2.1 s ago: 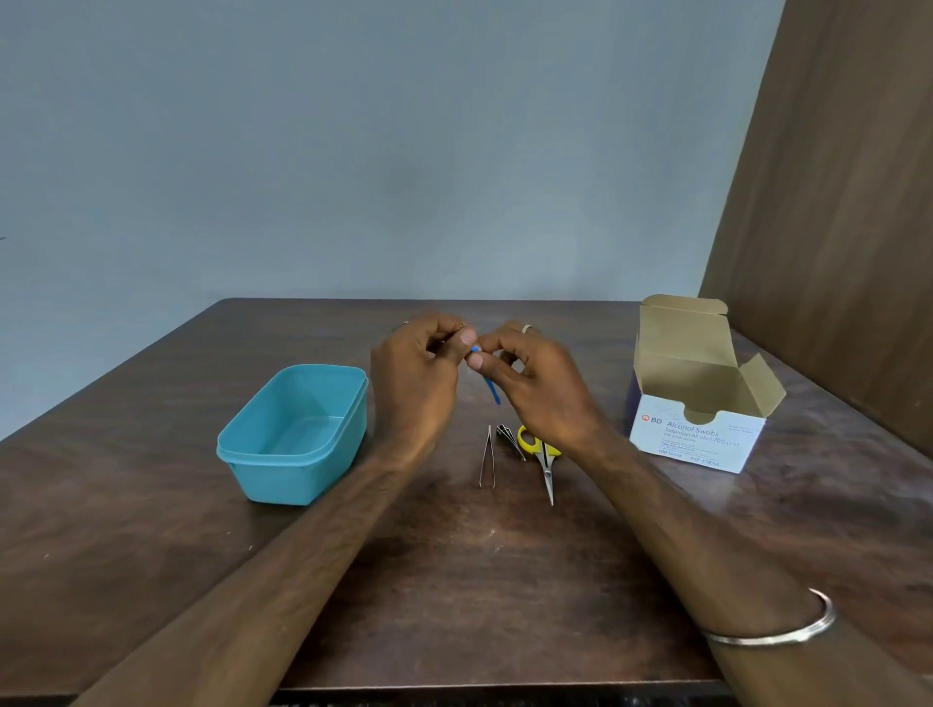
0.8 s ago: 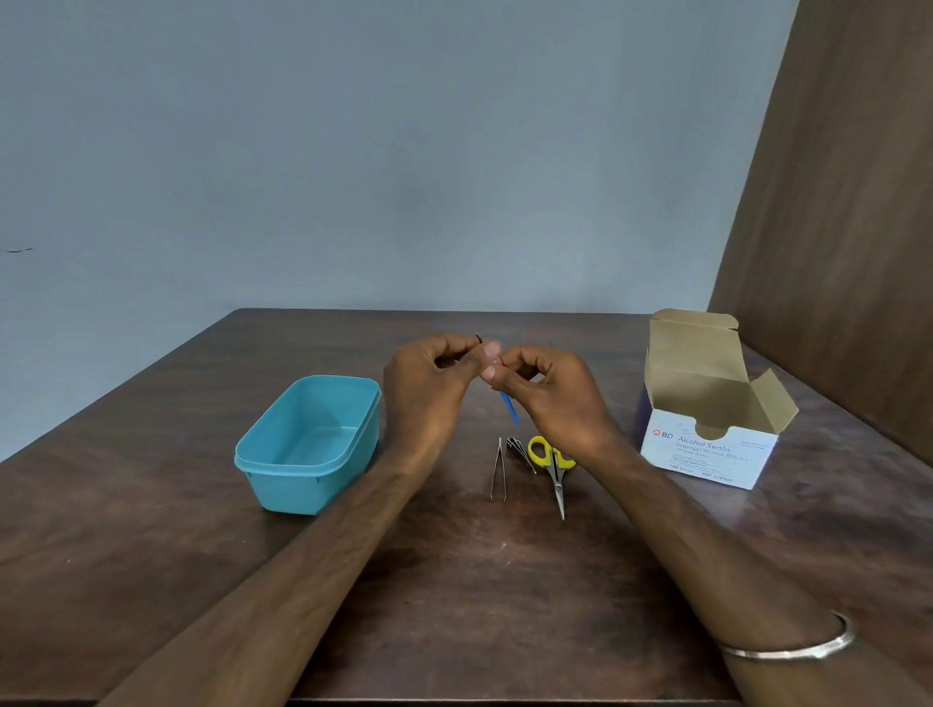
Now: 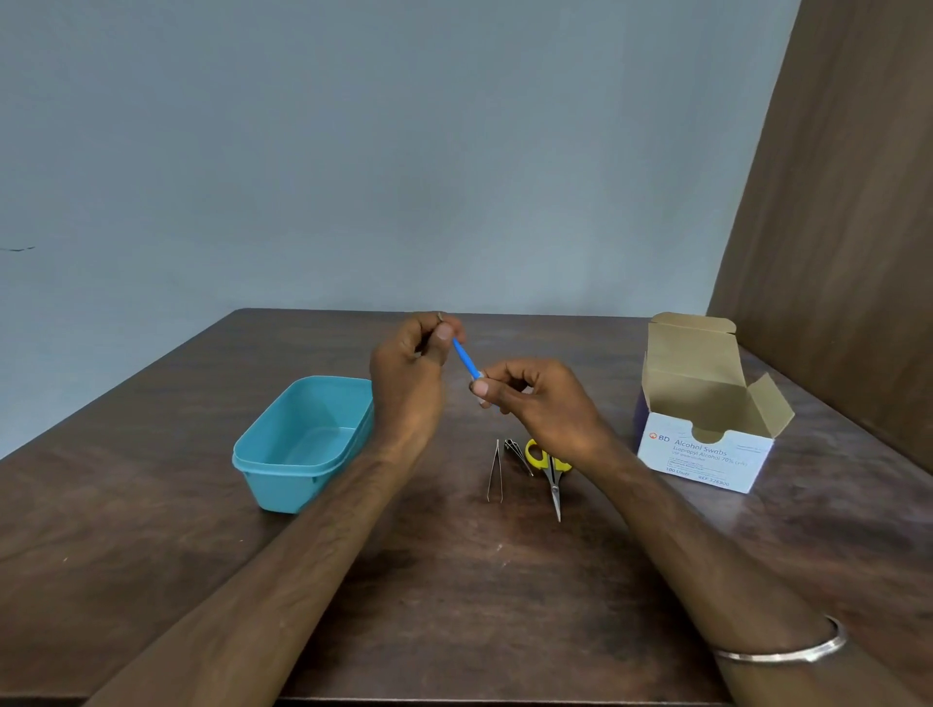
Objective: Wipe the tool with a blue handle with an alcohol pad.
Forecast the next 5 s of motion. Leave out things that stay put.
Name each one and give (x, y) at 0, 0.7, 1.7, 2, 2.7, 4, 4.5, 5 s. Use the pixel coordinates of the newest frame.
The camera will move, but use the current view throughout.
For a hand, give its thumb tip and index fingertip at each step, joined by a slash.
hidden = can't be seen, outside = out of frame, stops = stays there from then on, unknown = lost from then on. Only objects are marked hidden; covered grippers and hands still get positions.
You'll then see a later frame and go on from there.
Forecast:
blue-handled tool: (462, 354) (461, 335) (501, 368) (497, 364) (494, 365) (478, 413) (480, 378) (467, 360)
white alcohol pad: (480, 379) (483, 382) (513, 340) (517, 351) (522, 346) hidden (480, 391) (481, 393)
left hand: (443, 329)/(458, 328) (462, 331)/(464, 323) (513, 376)/(508, 365) (496, 369)/(498, 360) (494, 373)/(497, 363) (483, 353)/(488, 358) (478, 356)/(479, 335) (466, 334)/(457, 332)
right hand: (476, 384)/(474, 393) (480, 388)/(481, 387) (518, 346)/(511, 340) (521, 347)/(516, 343) (526, 345)/(524, 342) (475, 392)/(474, 388) (475, 397)/(472, 402) (475, 402)/(475, 399)

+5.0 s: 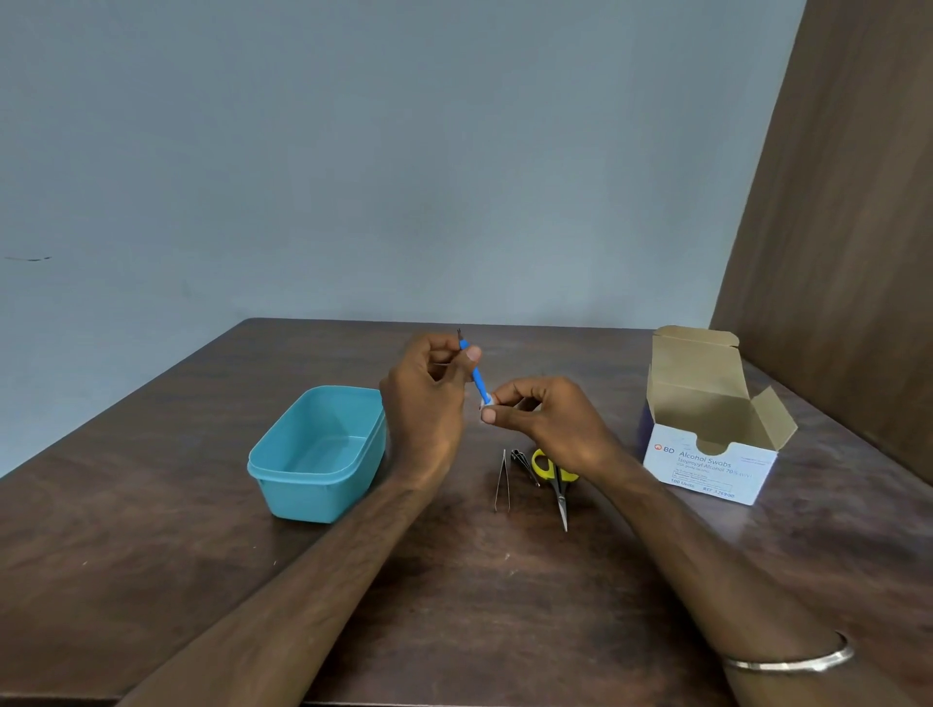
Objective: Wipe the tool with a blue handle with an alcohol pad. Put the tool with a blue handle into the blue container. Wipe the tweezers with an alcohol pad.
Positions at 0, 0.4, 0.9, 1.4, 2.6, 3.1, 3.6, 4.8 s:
blue-handled tool: (475, 372) (485, 371) (429, 326) (345, 422) hidden hidden hidden hidden
white alcohol pad: (488, 404) (493, 408) (507, 402) (511, 409) (518, 401) (515, 401) (488, 388) (510, 367)
metal tweezers: (503, 480) (503, 480) (503, 480) (503, 480) (503, 480) (504, 468) (481, 395) (492, 386)
left hand: (475, 346)/(466, 344) (491, 351)/(491, 343) (443, 296)/(442, 286) (359, 416)/(353, 403) (502, 452)/(474, 451) (503, 472)/(477, 468) (488, 386)/(476, 400) (488, 395)/(491, 362)
right hand: (482, 412)/(483, 410) (487, 417)/(488, 408) (505, 394)/(497, 380) (508, 388)/(517, 401) (522, 405)/(523, 397) (513, 399)/(520, 397) (494, 418)/(490, 382) (515, 369)/(517, 365)

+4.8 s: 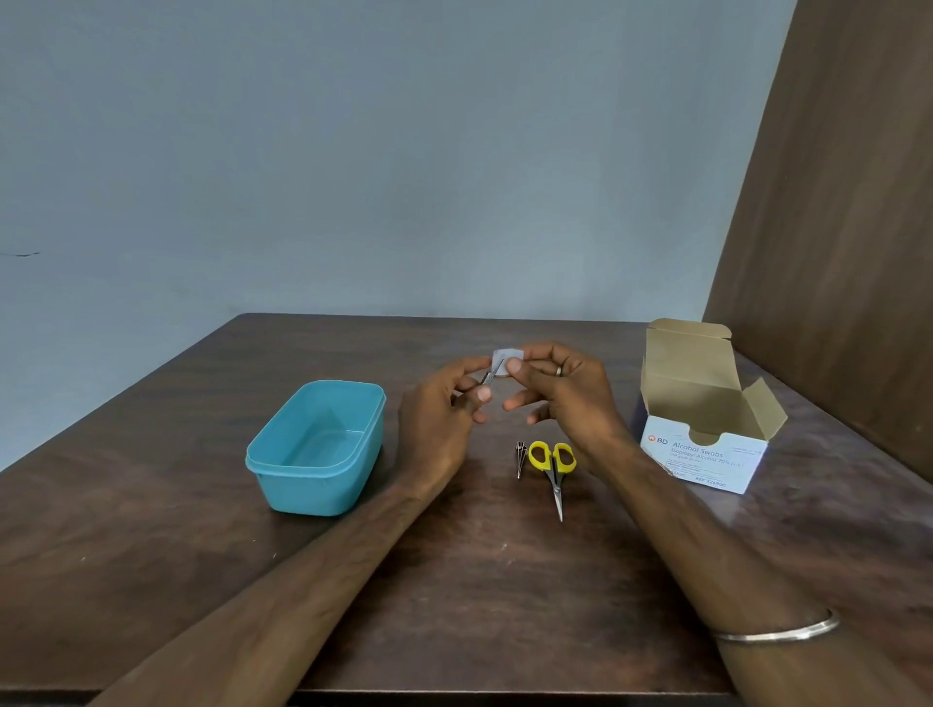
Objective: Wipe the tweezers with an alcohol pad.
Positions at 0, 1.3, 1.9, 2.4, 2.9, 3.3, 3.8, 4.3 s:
white alcohol pad: (506, 360) (516, 354) (504, 367) (497, 377) (500, 372) (519, 360) (511, 364) (498, 375)
left hand: (485, 388)/(487, 356) (489, 387)/(492, 381) (481, 385)/(486, 379) (489, 386)/(491, 374) (489, 394)/(491, 372) (488, 401)/(489, 378) (484, 395)/(486, 377) (485, 382)/(491, 368)
right hand: (511, 362)/(513, 358) (517, 358)/(516, 356) (502, 376)/(505, 374) (492, 386)/(498, 384) (500, 378)/(501, 376) (519, 361)/(519, 365) (509, 371)/(509, 371) (497, 385)/(499, 380)

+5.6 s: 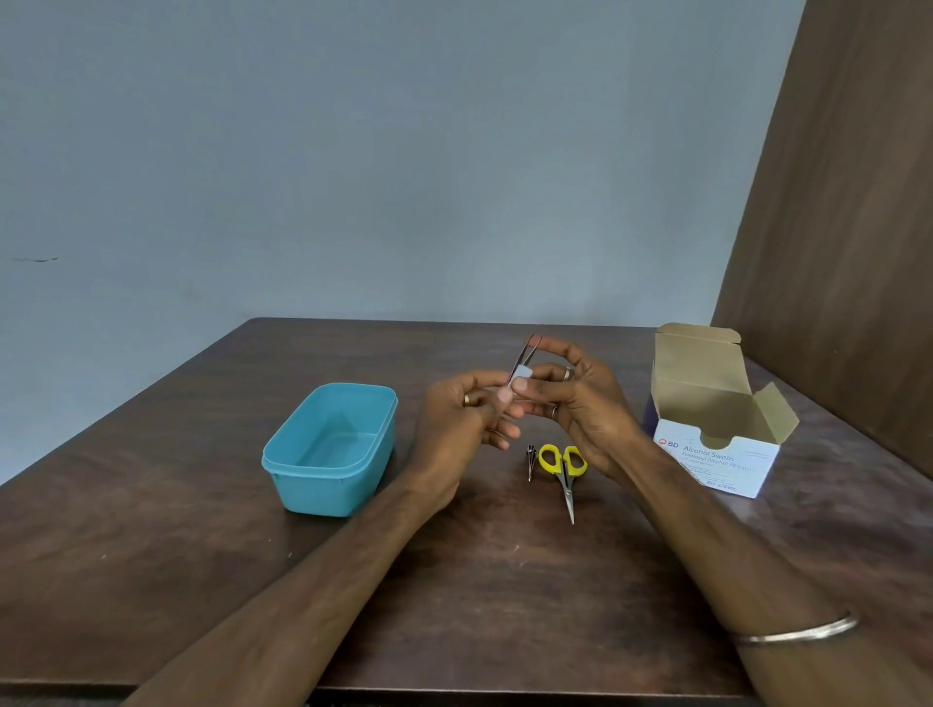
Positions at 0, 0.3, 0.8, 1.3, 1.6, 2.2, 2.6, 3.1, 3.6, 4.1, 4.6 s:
white alcohol pad: (520, 375) (528, 371) (547, 357) (535, 362) (518, 366) (508, 387) (507, 392) (509, 386) (540, 360) (542, 352) (507, 390)
metal tweezers: (519, 366) (521, 374) (525, 384) (517, 382) (514, 377) (498, 366) (515, 367) (517, 370) (525, 386) (523, 379) (511, 371)
left hand: (505, 390)/(511, 382) (505, 399)/(513, 389) (506, 407)/(516, 396) (499, 401)/(508, 391) (497, 398)/(504, 383) (482, 393)/(496, 378) (494, 404)/(513, 386) (494, 405)/(517, 388) (502, 410)/(523, 392) (503, 402)/(510, 382) (492, 400)/(512, 384)
right hand: (514, 388)/(521, 347) (521, 381)/(543, 340) (540, 365)/(569, 335) (528, 374)/(538, 341) (526, 368)/(522, 349) (510, 387)/(509, 378) (505, 391)/(510, 381) (509, 386)/(518, 378) (540, 360)/(552, 358) (548, 353)/(552, 349) (506, 393)/(512, 381)

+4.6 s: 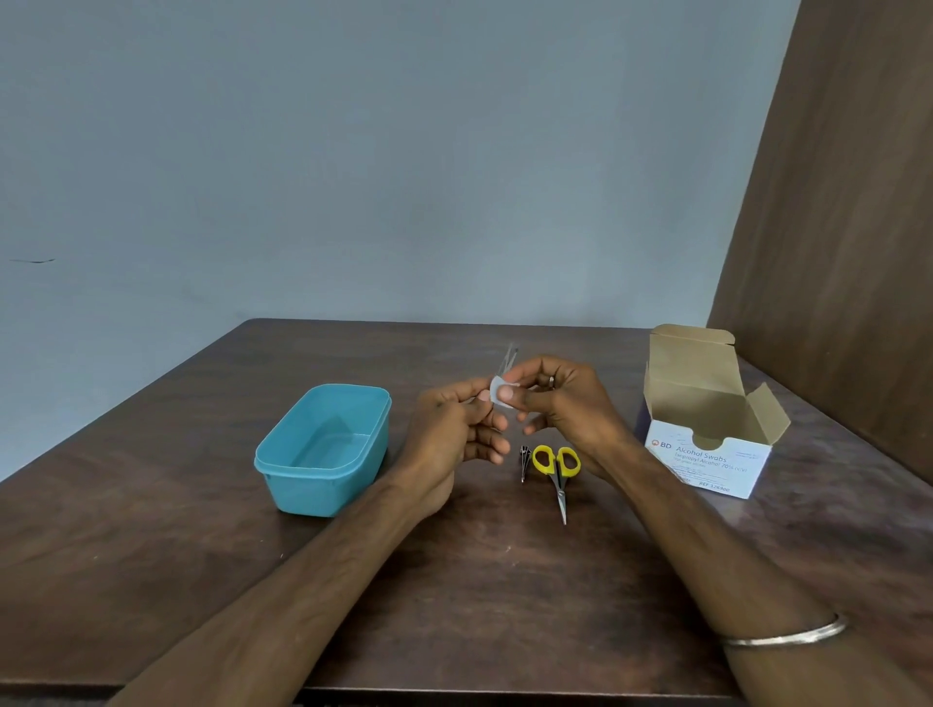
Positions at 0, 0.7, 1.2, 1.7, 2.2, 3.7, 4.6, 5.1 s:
white alcohol pad: (500, 391) (501, 394) (531, 361) (541, 358) (517, 367) (529, 357) (498, 399) (497, 398)
metal tweezers: (504, 372) (512, 375) (516, 390) (523, 374) (475, 371) (507, 382) (473, 385) (470, 384)
left hand: (485, 401)/(506, 385) (489, 405)/(515, 389) (496, 412)/(517, 393) (529, 399)/(523, 363) (477, 366)/(486, 373) (505, 391)/(510, 377) (495, 378)/(487, 364) (491, 379)/(486, 365)
right hand: (500, 394)/(505, 383) (501, 397)/(514, 391) (529, 366)/(542, 364) (535, 368)/(533, 357) (517, 371)/(514, 365) (525, 364)/(517, 367) (498, 407)/(495, 400) (494, 405)/(491, 399)

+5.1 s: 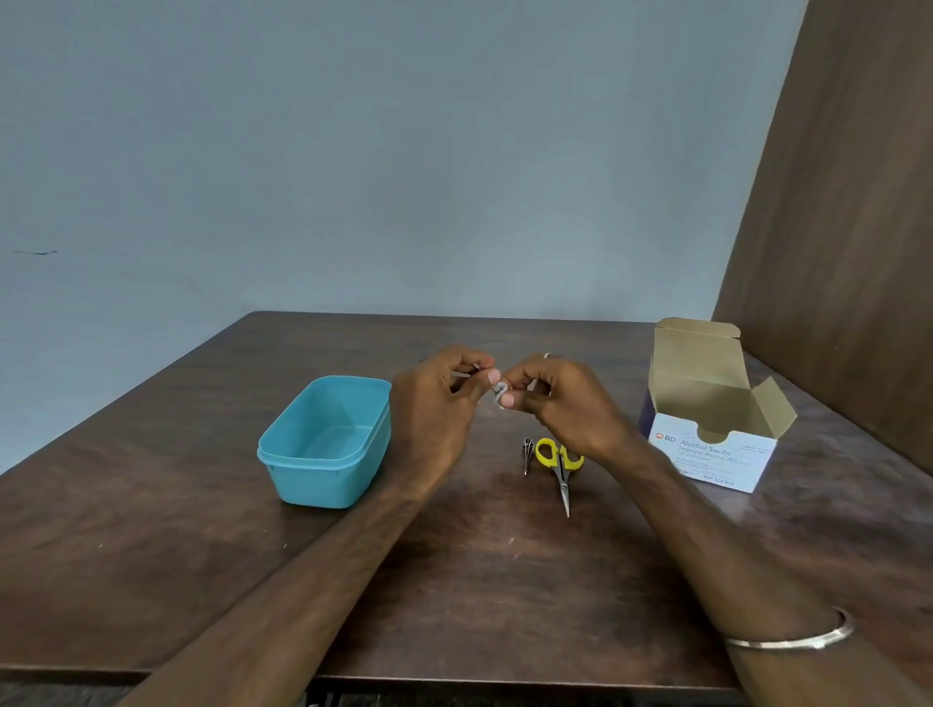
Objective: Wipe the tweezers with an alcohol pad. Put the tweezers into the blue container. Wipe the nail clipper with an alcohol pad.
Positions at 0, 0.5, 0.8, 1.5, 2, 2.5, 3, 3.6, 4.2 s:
white alcohol pad: (500, 391) (524, 363) (534, 340) (511, 358) (530, 348) (538, 355) (525, 373) (500, 429) (496, 437)
metal tweezers: (474, 376) (487, 367) (509, 374) (502, 371) (510, 376) (492, 382) (413, 332) hidden hidden
metal nail clipper: (526, 456) (526, 456) (526, 456) (526, 456) (526, 456) (526, 456) (526, 456) (525, 458) (501, 458)
left hand: (495, 372)/(489, 358) (488, 361)/(475, 339) (505, 386)/(501, 366) (503, 383)/(499, 364) (504, 387)/(504, 370) (494, 394)/(493, 384) (417, 331)/(413, 340) (353, 419)/(345, 421) (354, 419)/(347, 420)
right hand: (498, 398)/(494, 391) (526, 369)/(522, 378) (530, 351)/(523, 360) (512, 369)/(505, 369) (530, 356)/(522, 359) (542, 360)/(539, 347) (521, 373)/(525, 374) (546, 439)/(504, 429) (533, 453)/(503, 433)

